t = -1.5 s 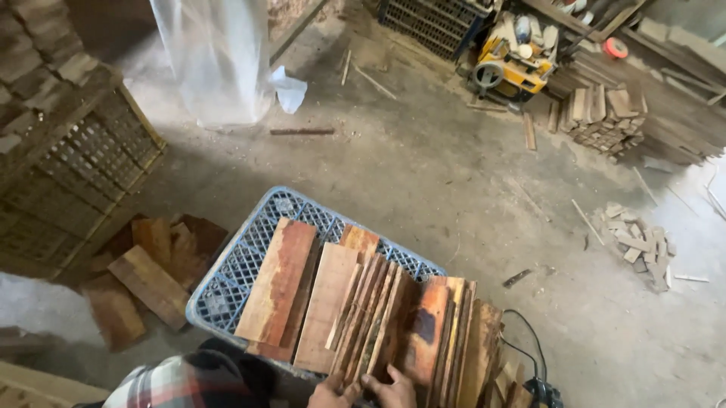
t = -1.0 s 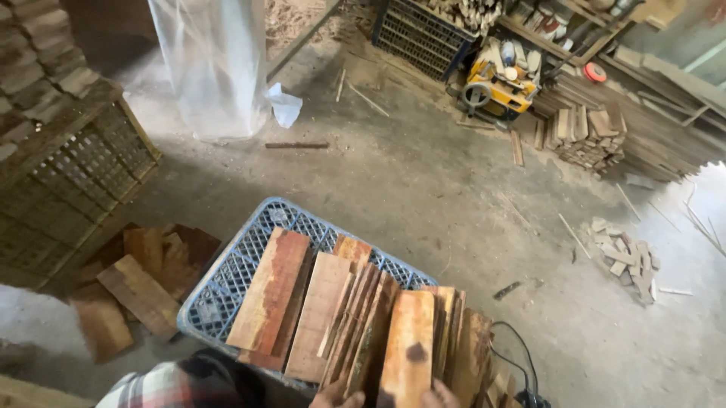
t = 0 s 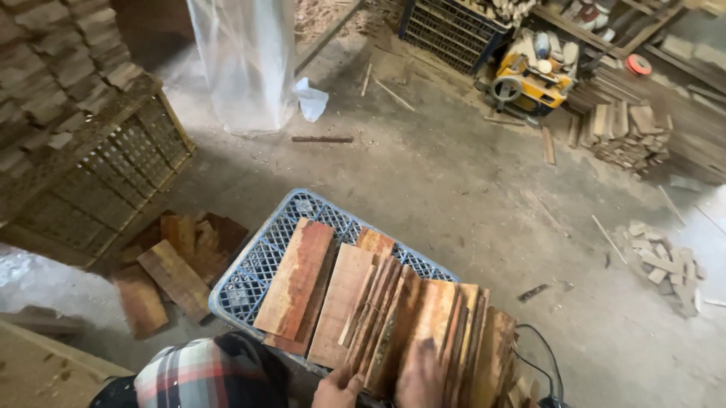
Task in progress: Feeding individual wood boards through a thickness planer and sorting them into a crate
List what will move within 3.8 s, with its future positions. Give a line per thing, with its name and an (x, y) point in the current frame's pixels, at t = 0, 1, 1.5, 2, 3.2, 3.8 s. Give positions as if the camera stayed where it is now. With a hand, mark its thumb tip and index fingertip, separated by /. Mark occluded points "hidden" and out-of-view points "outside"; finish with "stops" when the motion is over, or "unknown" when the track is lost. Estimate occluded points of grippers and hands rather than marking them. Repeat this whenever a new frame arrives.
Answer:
dark red-brown board: hidden hidden hidden hidden (442, 352) (421, 345)
reddish streaked board: hidden (380, 320) (385, 314) (403, 330) hidden hidden
right hand: (405, 377)/(417, 341) (389, 378)/(406, 345) (361, 366)/(383, 349) (404, 373)/(442, 365) (387, 367)/(412, 359) (409, 377)/(423, 365)

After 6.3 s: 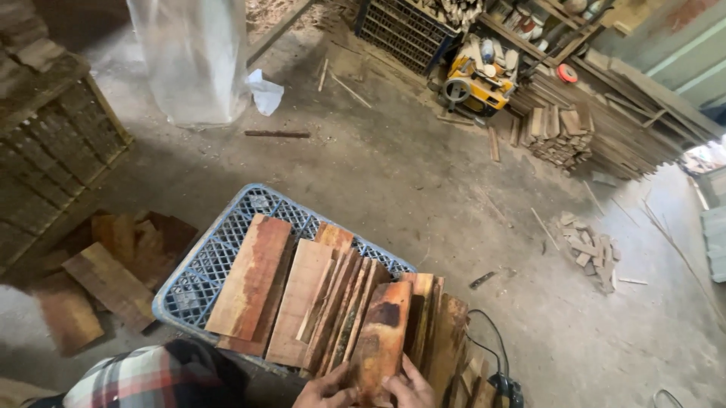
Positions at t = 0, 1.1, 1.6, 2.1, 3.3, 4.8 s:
orange board with dark stain: (380, 340) (358, 340) (200, 271) outside outside outside
left hand: (353, 384)/(348, 364) (326, 366)/(324, 361) (197, 362)/(187, 328) outside outside outside
right hand: (386, 369)/(398, 362) (361, 388)/(372, 357) unknown

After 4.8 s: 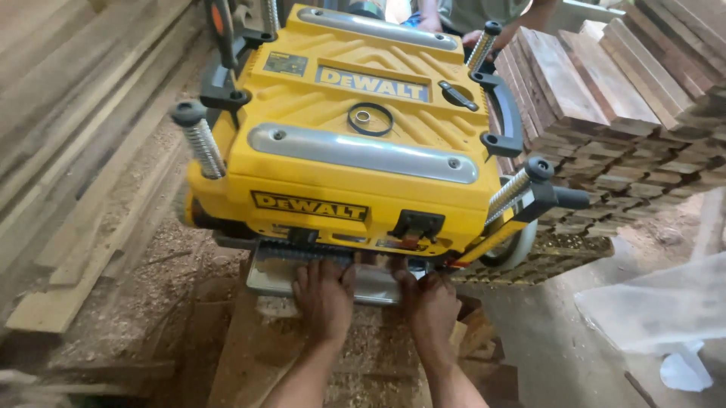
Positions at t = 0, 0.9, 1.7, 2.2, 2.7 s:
left hand: (354, 266)/(336, 267) (370, 326)/(348, 283) (372, 349)/(348, 287) stops
right hand: (402, 269)/(412, 294) (399, 320)/(406, 289) (415, 354)/(408, 292) stops

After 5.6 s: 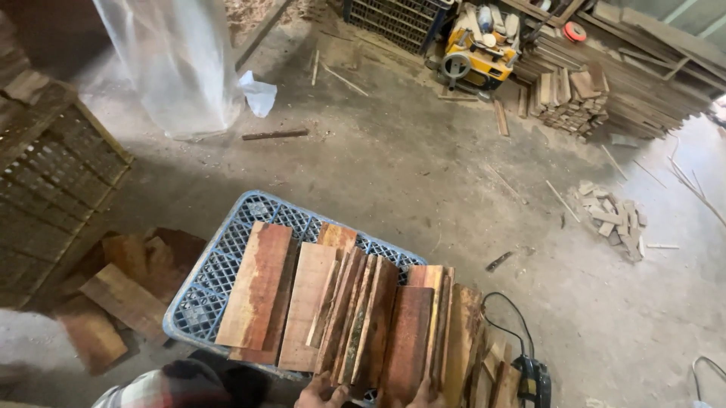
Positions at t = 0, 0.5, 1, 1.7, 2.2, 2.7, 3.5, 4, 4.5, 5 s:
mottled brown and yellow board: hidden hidden hidden (430, 328) (413, 325) (419, 328) (338, 321) (80, 356) outside outside
dark red-brown board: (407, 342) (392, 337) (376, 331) (376, 331) (376, 331) (376, 331) hidden hidden hidden hidden
reddish board with yellow edge: (425, 283) (425, 283) (417, 325) (395, 318) (395, 318) hidden hidden hidden hidden hidden
left hand: (344, 379)/(329, 376) (343, 381)/(327, 379) (341, 382)/(325, 377) (342, 383)/(327, 378) (340, 383)/(326, 378) (342, 383)/(328, 379) (317, 380)/(319, 355) outside outside outside

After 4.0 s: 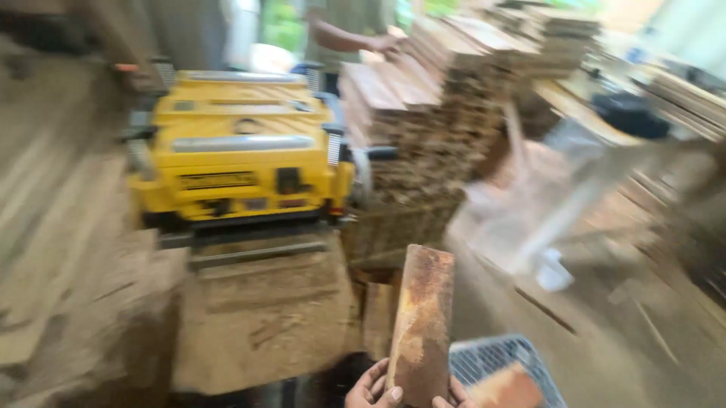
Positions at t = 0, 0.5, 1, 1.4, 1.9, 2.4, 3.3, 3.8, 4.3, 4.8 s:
mottled brown and yellow board: (422, 326) (297, 294) (287, 240) (284, 231) (284, 218) (284, 218) hidden hidden hidden hidden
left hand: (398, 388)/(391, 362) (298, 357)/(281, 333) (283, 271)/(280, 262) (280, 259)/(267, 243) (284, 265)/(256, 239) (288, 266)/(260, 240) (282, 272)/(260, 239) stops
right hand: (436, 400)/(442, 373) (317, 352)/(333, 321) (306, 271)/(313, 254) (308, 258)/(318, 231) (309, 262)/(318, 233) (308, 266)/(311, 233) stops

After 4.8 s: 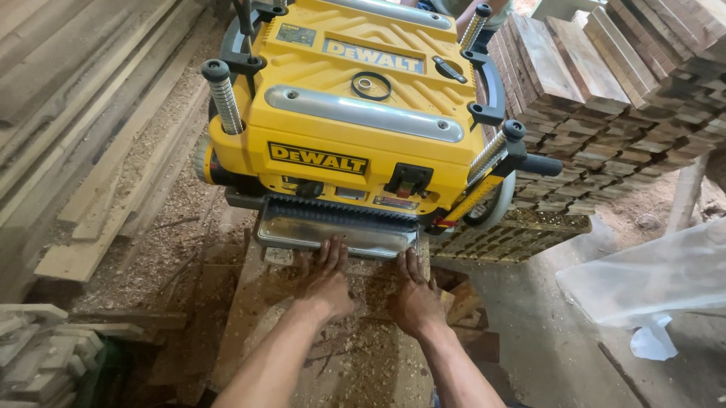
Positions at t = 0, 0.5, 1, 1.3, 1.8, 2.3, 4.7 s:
left hand: (360, 301)/(342, 243) (367, 297)/(343, 246) (368, 297)/(344, 243) (432, 311)/(421, 251) (370, 310)/(337, 289) (464, 382)/(468, 350) outside
right hand: (396, 298)/(401, 250) (389, 300)/(402, 253) (394, 301)/(403, 264) (414, 367)/(414, 334) (404, 394)/(411, 364) outside/(455, 387) outside

